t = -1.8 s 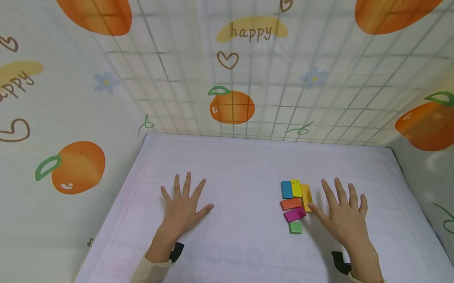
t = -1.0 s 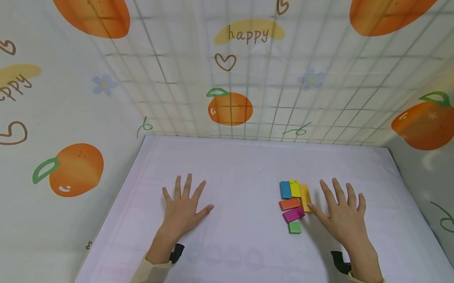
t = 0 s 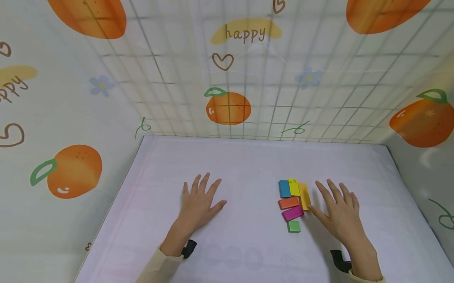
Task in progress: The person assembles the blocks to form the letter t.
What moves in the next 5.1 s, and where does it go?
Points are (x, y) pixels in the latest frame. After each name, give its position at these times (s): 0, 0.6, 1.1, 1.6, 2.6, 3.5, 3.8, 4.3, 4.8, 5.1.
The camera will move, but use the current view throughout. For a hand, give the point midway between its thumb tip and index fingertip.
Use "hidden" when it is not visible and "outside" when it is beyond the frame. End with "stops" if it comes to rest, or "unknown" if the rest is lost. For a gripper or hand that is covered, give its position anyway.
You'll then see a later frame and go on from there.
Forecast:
orange-red block: (289, 203) (289, 203) (289, 203) (289, 203) (288, 202) (289, 202) (289, 202) (289, 201) (284, 201) (275, 197)
left hand: (221, 190) (239, 193) (260, 197) (274, 201) (280, 204) (280, 202) (280, 203) (280, 203) (275, 202) (265, 198)
right hand: (311, 195) (307, 198) (304, 203) (300, 208) (298, 211) (296, 214) (296, 214) (296, 213) (297, 214) (293, 212)

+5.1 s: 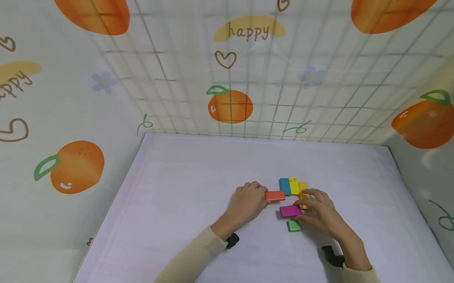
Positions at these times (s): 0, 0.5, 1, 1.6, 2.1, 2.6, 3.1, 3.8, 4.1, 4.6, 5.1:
orange-red block: (275, 196) (255, 192) (236, 189) (225, 185) stops
magenta block: (291, 211) (284, 205) (274, 195) (261, 189) (254, 186) (250, 186) (244, 187) (240, 188) stops
left hand: (265, 197) (246, 194) (228, 191) (217, 186) stops
right hand: (294, 211) (288, 206) (278, 197) (264, 191) (256, 188) (252, 188) (247, 188) (243, 189) (243, 188) (243, 189) (247, 186)

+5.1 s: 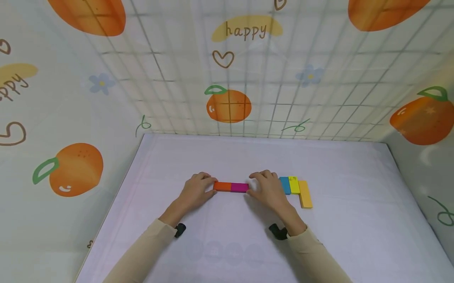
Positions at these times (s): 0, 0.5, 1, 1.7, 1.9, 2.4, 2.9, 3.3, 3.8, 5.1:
blue block: (285, 185) (285, 185) (285, 185) (284, 186) (284, 186) (285, 186) (284, 185) (280, 183) (271, 181) (249, 173)
right hand: (247, 185) (266, 183) (279, 184) (284, 185) (284, 185) (285, 185) (284, 184) (279, 183) (271, 182) (248, 174)

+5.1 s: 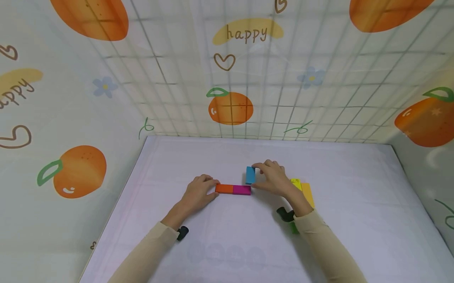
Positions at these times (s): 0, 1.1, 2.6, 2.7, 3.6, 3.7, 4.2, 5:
blue block: (250, 175) (236, 174) stops
right hand: (250, 176) (235, 175) (234, 177) (234, 177) (245, 176) (248, 177) (268, 182) (295, 192)

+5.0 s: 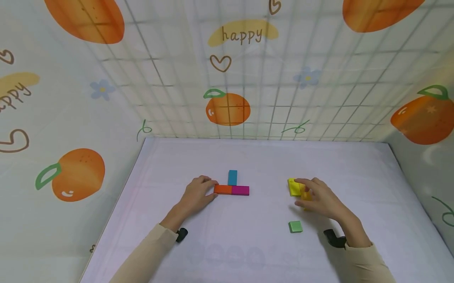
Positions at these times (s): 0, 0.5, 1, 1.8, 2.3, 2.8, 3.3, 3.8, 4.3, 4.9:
long golden-yellow block: (305, 195) (305, 195) (306, 196) (307, 196) (307, 195) (300, 196) (290, 197) (279, 199) (269, 201) (259, 203)
right hand: (293, 192) (302, 194) (304, 196) (304, 195) (305, 195) (299, 196) (289, 198) (278, 200) (269, 202) (258, 203)

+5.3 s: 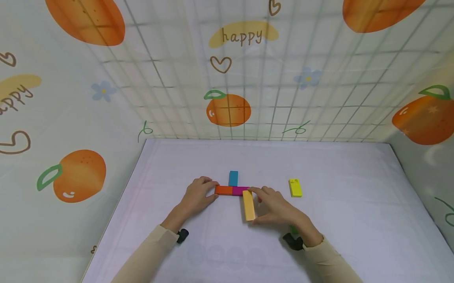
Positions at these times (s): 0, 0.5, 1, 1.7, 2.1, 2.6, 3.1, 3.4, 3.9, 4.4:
long golden-yellow block: (249, 206) (239, 205) (233, 208) stops
right hand: (248, 206) (238, 206) (232, 209) (230, 209) (230, 209) (230, 209) (230, 210) (234, 207) (248, 207) (268, 212)

